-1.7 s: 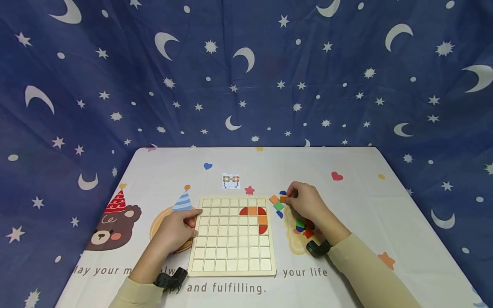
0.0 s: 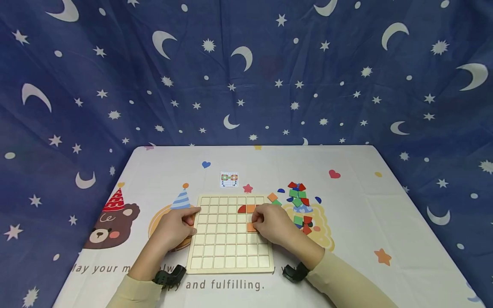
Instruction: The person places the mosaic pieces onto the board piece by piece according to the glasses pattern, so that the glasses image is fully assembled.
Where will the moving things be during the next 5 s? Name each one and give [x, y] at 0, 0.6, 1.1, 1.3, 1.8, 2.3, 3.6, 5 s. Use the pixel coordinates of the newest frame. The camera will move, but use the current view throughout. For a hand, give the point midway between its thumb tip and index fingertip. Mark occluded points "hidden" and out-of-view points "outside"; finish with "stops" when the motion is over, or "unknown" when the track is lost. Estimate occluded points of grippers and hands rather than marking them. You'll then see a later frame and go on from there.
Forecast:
red quarter-circle tile: [307, 220] [307, 220] [307, 220] [307, 220] [307, 220] [304, 221] [247, 222] [242, 227]
right hand: [253, 224] [266, 216] [296, 209] [305, 212] [306, 221] [303, 219] [250, 221] [260, 217]

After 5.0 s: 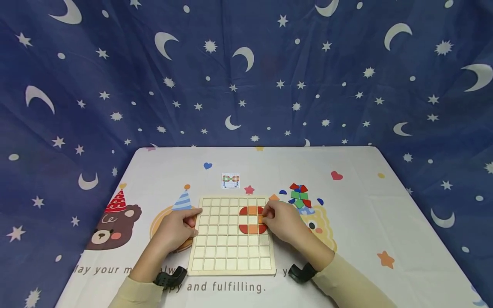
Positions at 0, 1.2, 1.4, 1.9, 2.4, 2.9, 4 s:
orange square tile: [273, 198] [274, 199] [271, 198] [252, 210] [245, 218] stops
right hand: [262, 218] [272, 199] [269, 197] [252, 209] [245, 215] [244, 217] [256, 217]

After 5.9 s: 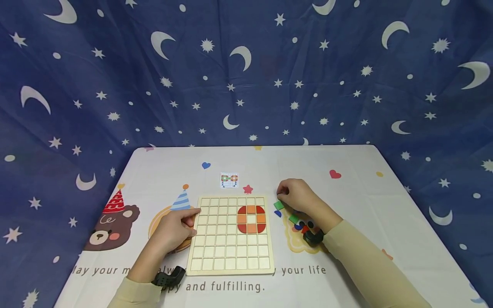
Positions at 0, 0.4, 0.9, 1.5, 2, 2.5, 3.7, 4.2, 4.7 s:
blue semicircle tile: [281, 193] [283, 196] [283, 199] [282, 200] [270, 225] [263, 236] stops
right hand: [277, 196] [279, 198] [282, 201] [280, 203] [267, 228] [260, 239] [261, 240] [283, 214] [288, 203]

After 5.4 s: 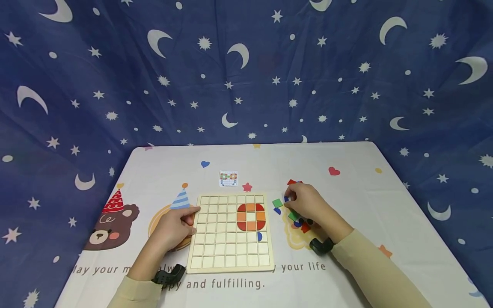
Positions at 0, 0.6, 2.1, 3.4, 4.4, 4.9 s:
blue semicircle tile: [287, 199] [279, 216] [260, 247] stops
blue semicircle tile: [277, 210] [277, 210] [277, 210] [278, 210] [259, 248] [254, 256]
right hand: [284, 202] [276, 220] [261, 250] [276, 211] [256, 250] [253, 259]

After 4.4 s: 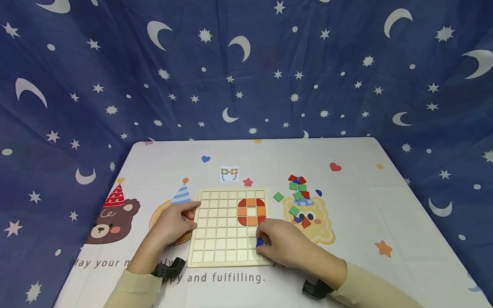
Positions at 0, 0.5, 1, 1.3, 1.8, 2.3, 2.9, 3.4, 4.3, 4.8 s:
blue semicircle tile: [260, 243] [255, 251] stops
right hand: [257, 246] [253, 254] [254, 254] [254, 255] [254, 256] [254, 256] [254, 255] [259, 246] [288, 219] [285, 204]

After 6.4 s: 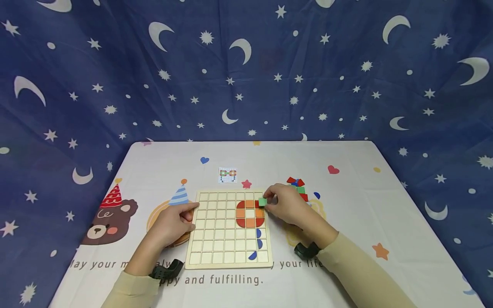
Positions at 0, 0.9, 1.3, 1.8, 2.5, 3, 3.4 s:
green square tile: [263, 202] [234, 213] stops
right hand: [263, 204] [235, 213] [235, 215] [231, 218] [248, 214] [283, 210] [297, 201]

